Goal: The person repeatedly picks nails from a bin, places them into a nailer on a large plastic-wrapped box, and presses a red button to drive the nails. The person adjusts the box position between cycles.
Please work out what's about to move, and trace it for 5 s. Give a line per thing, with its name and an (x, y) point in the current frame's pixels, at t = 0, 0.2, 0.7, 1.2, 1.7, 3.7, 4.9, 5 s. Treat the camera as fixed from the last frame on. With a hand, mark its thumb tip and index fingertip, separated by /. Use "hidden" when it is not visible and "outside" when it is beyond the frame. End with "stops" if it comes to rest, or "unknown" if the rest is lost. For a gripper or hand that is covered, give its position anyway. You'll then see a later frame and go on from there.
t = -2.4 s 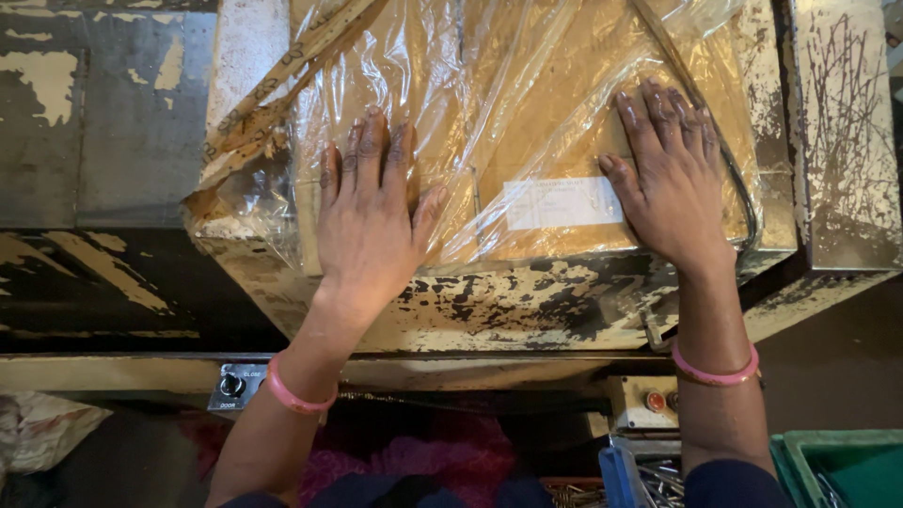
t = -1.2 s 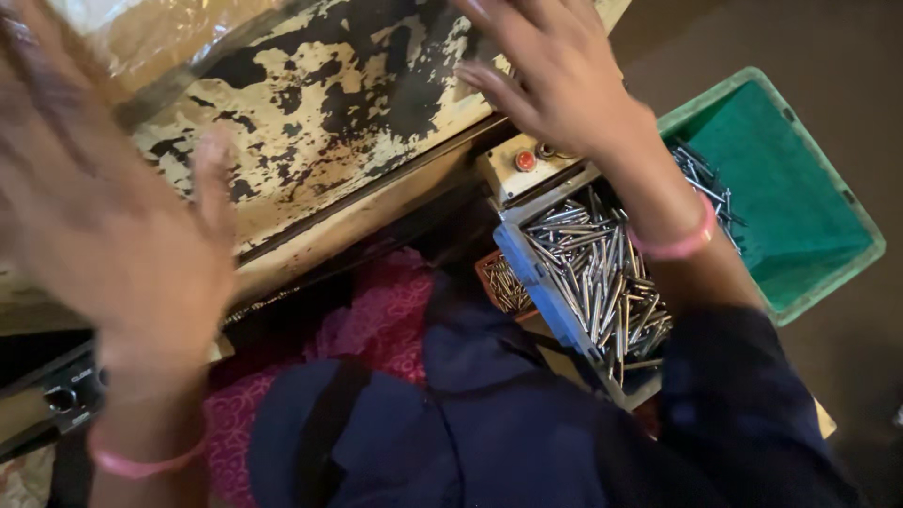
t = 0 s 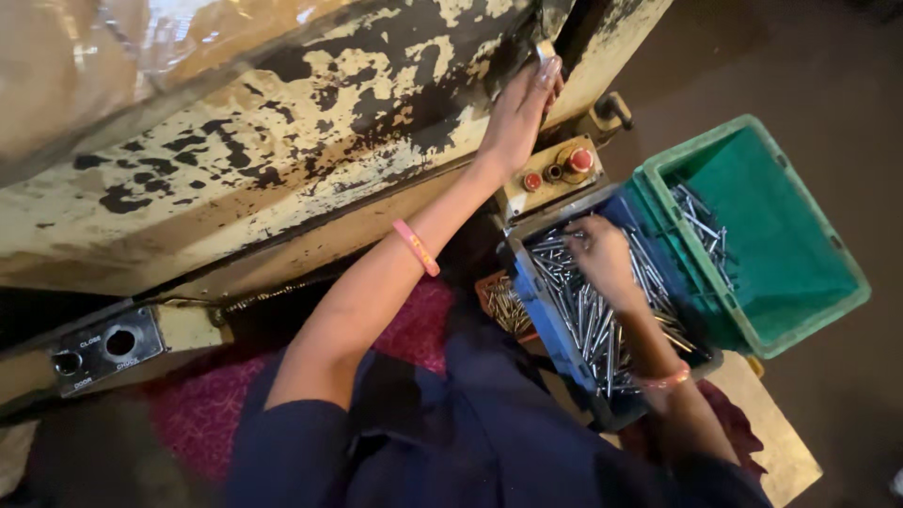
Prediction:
sliding machine door topped with plastic-wrapped cardboard: (226, 49) (186, 44) outside outside outside outside stops
steel pin: hidden (575, 228) (579, 200) (251, 37) hidden hidden hidden hidden
black rotary selector knob: (66, 363) (66, 363) (66, 363) (66, 363) (66, 363) (116, 363) stops
left hand: (550, 65)/(556, 95) (536, 59)/(541, 90) (241, 171)/(275, 206) (124, 238)/(170, 256) (167, 254)/(199, 264) (108, 357)/(103, 362) (137, 356)/(131, 361) (132, 362)/(126, 366)
right hand: (568, 239)/(570, 230) (560, 226)/(563, 219) (589, 188)/(585, 189) (277, 35)/(271, 32) outside unknown

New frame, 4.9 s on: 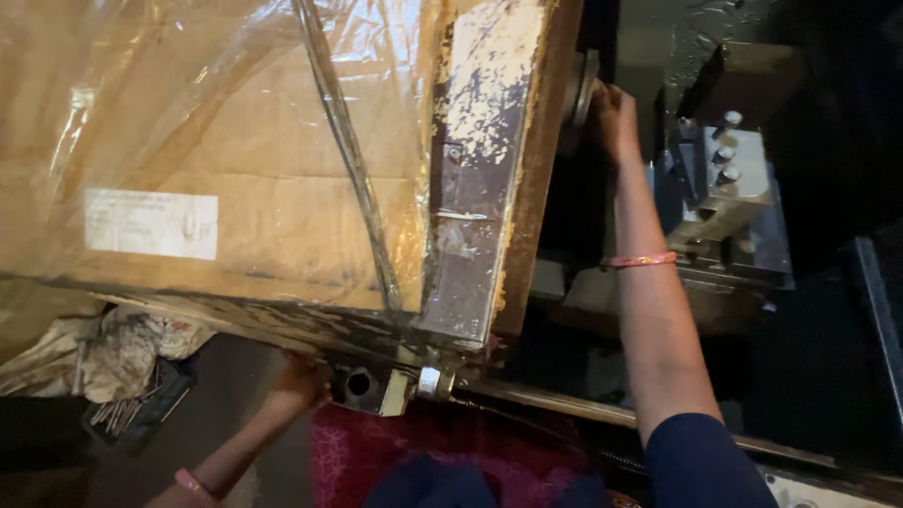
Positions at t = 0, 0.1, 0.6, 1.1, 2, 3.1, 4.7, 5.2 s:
sliding machine door topped with plastic-wrapped cardboard: (155, 205) (155, 205) (155, 205) (127, 211) (564, 374) (690, 271) stops
steel pin: hidden hidden hidden (610, 249) outside hidden hidden hidden
steel pin: hidden hidden hidden hidden hidden hidden (511, 175) (519, 197)
left hand: (335, 378)/(329, 378) (329, 380)/(323, 379) (338, 365)/(323, 348) (455, 376)/(421, 331) (699, 507)/(655, 408) outside (487, 193)/(498, 125) (516, 203)/(523, 128)
right hand: (591, 71)/(578, 84) (589, 67)/(576, 82) (589, 66)/(588, 90) (595, 234)/(571, 212) outside outside unknown

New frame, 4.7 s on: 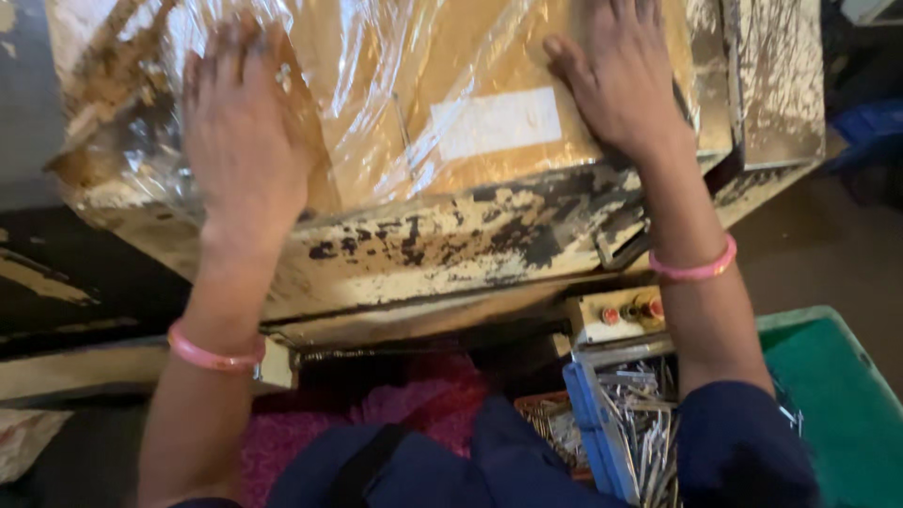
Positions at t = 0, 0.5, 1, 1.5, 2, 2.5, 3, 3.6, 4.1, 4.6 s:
steel pin: (285, 75) (293, 85) (300, 79) (307, 76) stops
left hand: (271, 94)/(256, 31) (292, 91)/(272, 25) (299, 97)/(275, 28) (305, 103)/(271, 22) (304, 101)/(271, 25) (305, 90)/(273, 28) (306, 98)/(272, 25) stops

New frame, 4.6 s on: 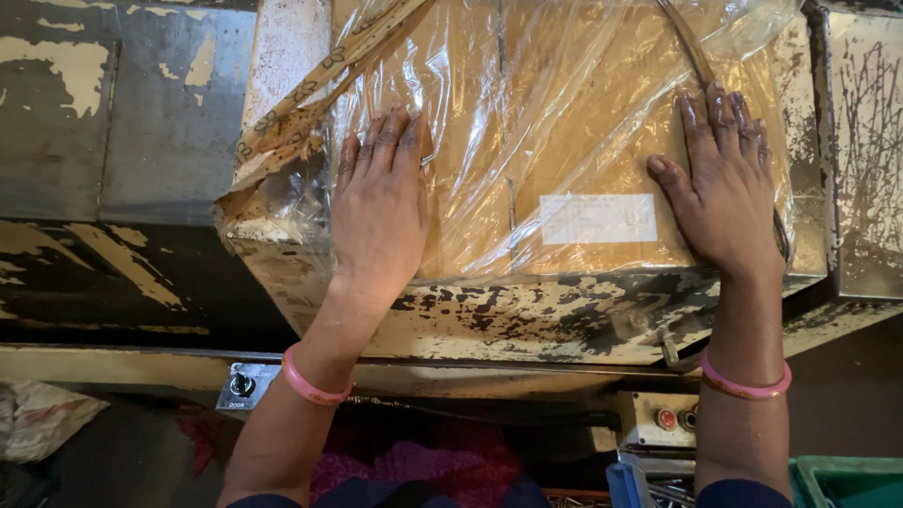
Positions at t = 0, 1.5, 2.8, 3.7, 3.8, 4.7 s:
sliding machine door topped with plastic-wrapped cardboard: (525, 195) (525, 195) (525, 195) (525, 195) (497, 232) (393, 204)
steel pin: (427, 159) (426, 162) (422, 164) (698, 410) (723, 420) (764, 424)
left hand: (419, 176)/(408, 117) (418, 173)/(406, 118) (417, 178)/(410, 122) (698, 395)/(704, 360) (698, 372)/(693, 347) (663, 332)/(636, 352)
right hand: (652, 156)/(690, 92) (652, 158)/(689, 92) (649, 161)/(689, 93) (672, 417)/(669, 404) (694, 420)/(690, 408) (780, 420)/(747, 410)

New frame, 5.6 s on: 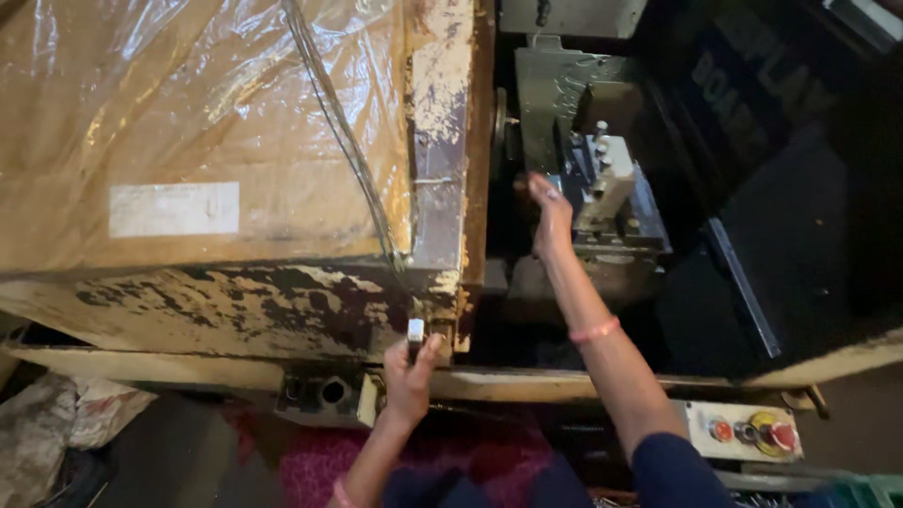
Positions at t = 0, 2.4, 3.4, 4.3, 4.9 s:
sliding machine door topped with plastic-wrapped cardboard: (148, 198) (162, 225) (162, 225) (133, 196) (412, 240)
steel pin: (511, 121) hidden hidden (538, 234) (718, 370)
steel pin: (545, 189) hidden hidden (511, 120) hidden
black rotary selector knob: (295, 389) (294, 412) (283, 411) (291, 391) (291, 391)
left hand: (433, 340)/(424, 365) (290, 407)/(286, 411) (292, 410)/(288, 395) (433, 347)/(377, 329) (544, 400)/(487, 348)
right hand: (528, 177)/(526, 167) (522, 102)/(527, 88) (500, 109)/(494, 122) (534, 232)/(514, 216) (720, 385)/(695, 374)

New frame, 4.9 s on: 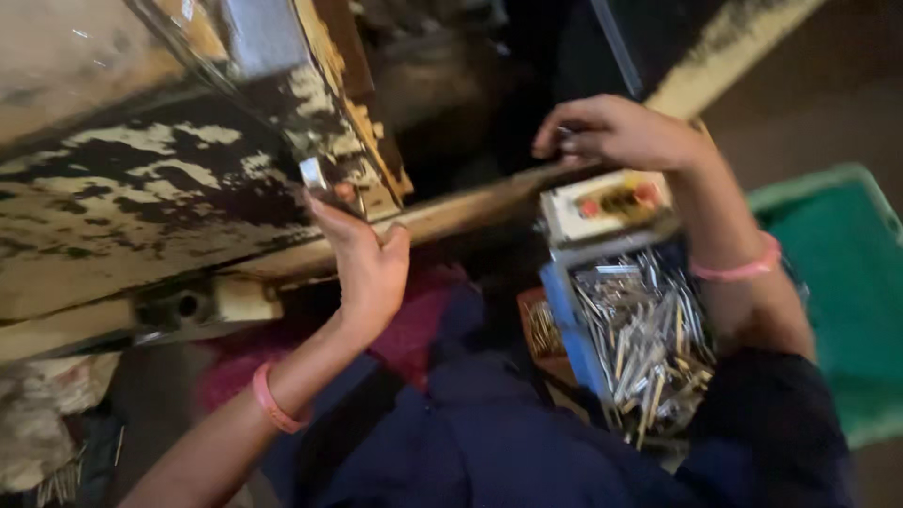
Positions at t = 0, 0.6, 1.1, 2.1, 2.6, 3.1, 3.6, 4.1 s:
sliding machine door topped with plastic-wrapped cardboard: (85, 92) (338, 64) (292, 74) outside stops
steel pin: hidden hidden hidden (394, 203) outside outside outside outside
left hand: (400, 227)/(317, 196) (583, 199)/(540, 122) (578, 193)/(562, 114) (411, 203)/(428, 200) outside outside outside outside
right hand: (568, 150)/(545, 147) (708, 268)/(688, 259) (623, 287)/(628, 278) (615, 211)/(604, 192) outside outside stops

